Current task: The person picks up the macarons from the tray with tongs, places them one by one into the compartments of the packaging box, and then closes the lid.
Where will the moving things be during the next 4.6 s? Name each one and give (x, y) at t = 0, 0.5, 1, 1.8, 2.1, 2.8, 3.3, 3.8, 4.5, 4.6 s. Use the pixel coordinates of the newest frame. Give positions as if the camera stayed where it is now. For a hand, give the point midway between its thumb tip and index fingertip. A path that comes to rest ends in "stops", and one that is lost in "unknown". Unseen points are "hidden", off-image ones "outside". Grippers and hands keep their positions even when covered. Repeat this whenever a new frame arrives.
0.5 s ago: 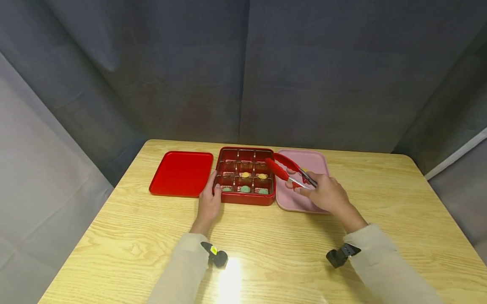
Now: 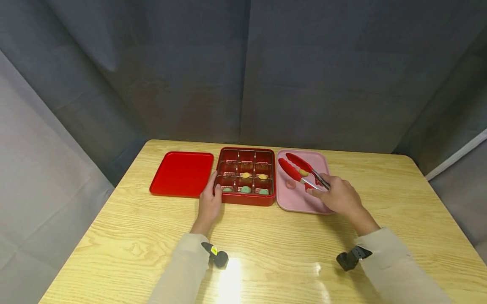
red-tipped metal tongs: (307, 174) (317, 179) (323, 182) (322, 182) (322, 182) (323, 183) (319, 176) (302, 166) (273, 165) (268, 166)
yellow macaron: (304, 172) (304, 172) (304, 172) (304, 172) (305, 170) (305, 170) (294, 164) (282, 156) (254, 157) (249, 158)
right hand: (319, 182) (329, 186) (333, 190) (333, 191) (333, 191) (333, 191) (330, 188) (314, 180) (288, 178) (283, 178)

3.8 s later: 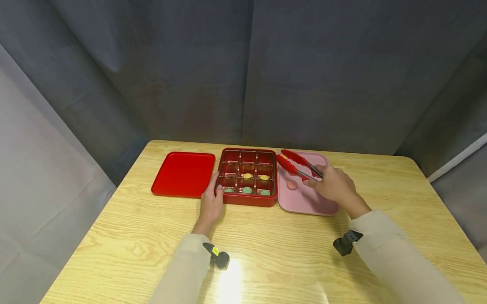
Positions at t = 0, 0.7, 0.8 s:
red-tipped metal tongs: (304, 167) (275, 166) (270, 167)
yellow macaron: (284, 157) (256, 158) (251, 159)
right hand: (315, 181) (290, 179) (284, 179)

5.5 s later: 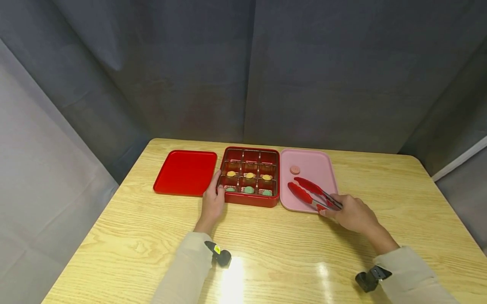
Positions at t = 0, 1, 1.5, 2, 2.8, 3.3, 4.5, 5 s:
red-tipped metal tongs: (317, 196) (314, 182) (306, 169) (297, 163) (296, 163) (300, 164) (317, 177) (317, 178)
pink macaron: (295, 183) (293, 172) (285, 160) (277, 155) (275, 156) (268, 164) stops
right hand: (329, 203) (326, 192) (317, 180) (309, 177) (308, 175) (311, 175) (330, 184) (329, 186)

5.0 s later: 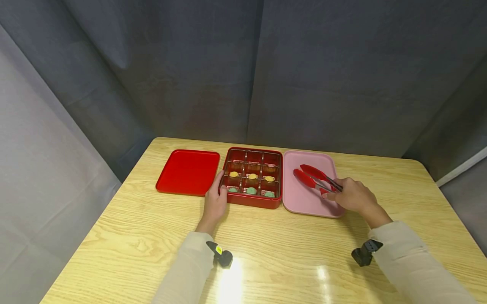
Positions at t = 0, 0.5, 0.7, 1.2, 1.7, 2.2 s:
red-tipped metal tongs: (320, 180) (319, 180) (318, 180) (315, 169) (303, 162) (288, 161)
pink macaron: (301, 170) (300, 170) (300, 169) (293, 157) (281, 151) (266, 151)
right hand: (332, 188) (331, 189) (331, 190) (326, 178) (314, 172) (300, 170)

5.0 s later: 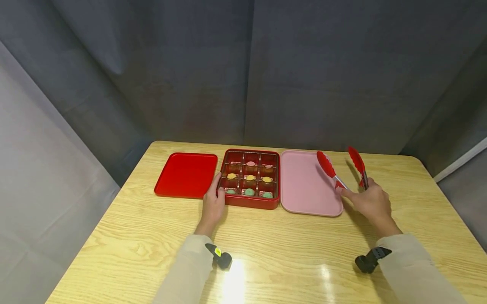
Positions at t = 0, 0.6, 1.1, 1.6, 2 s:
red-tipped metal tongs: (349, 177) (372, 188) (376, 189) stops
left hand: (229, 178) (229, 178) (229, 178) (229, 178) (220, 174)
right hand: (353, 189) (377, 194) (381, 194) (375, 171) (313, 160)

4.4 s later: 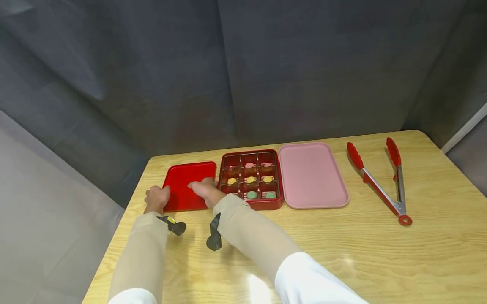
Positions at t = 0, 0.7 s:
red square box lid: (189, 187) (178, 182)
left hand: (173, 189) (163, 187)

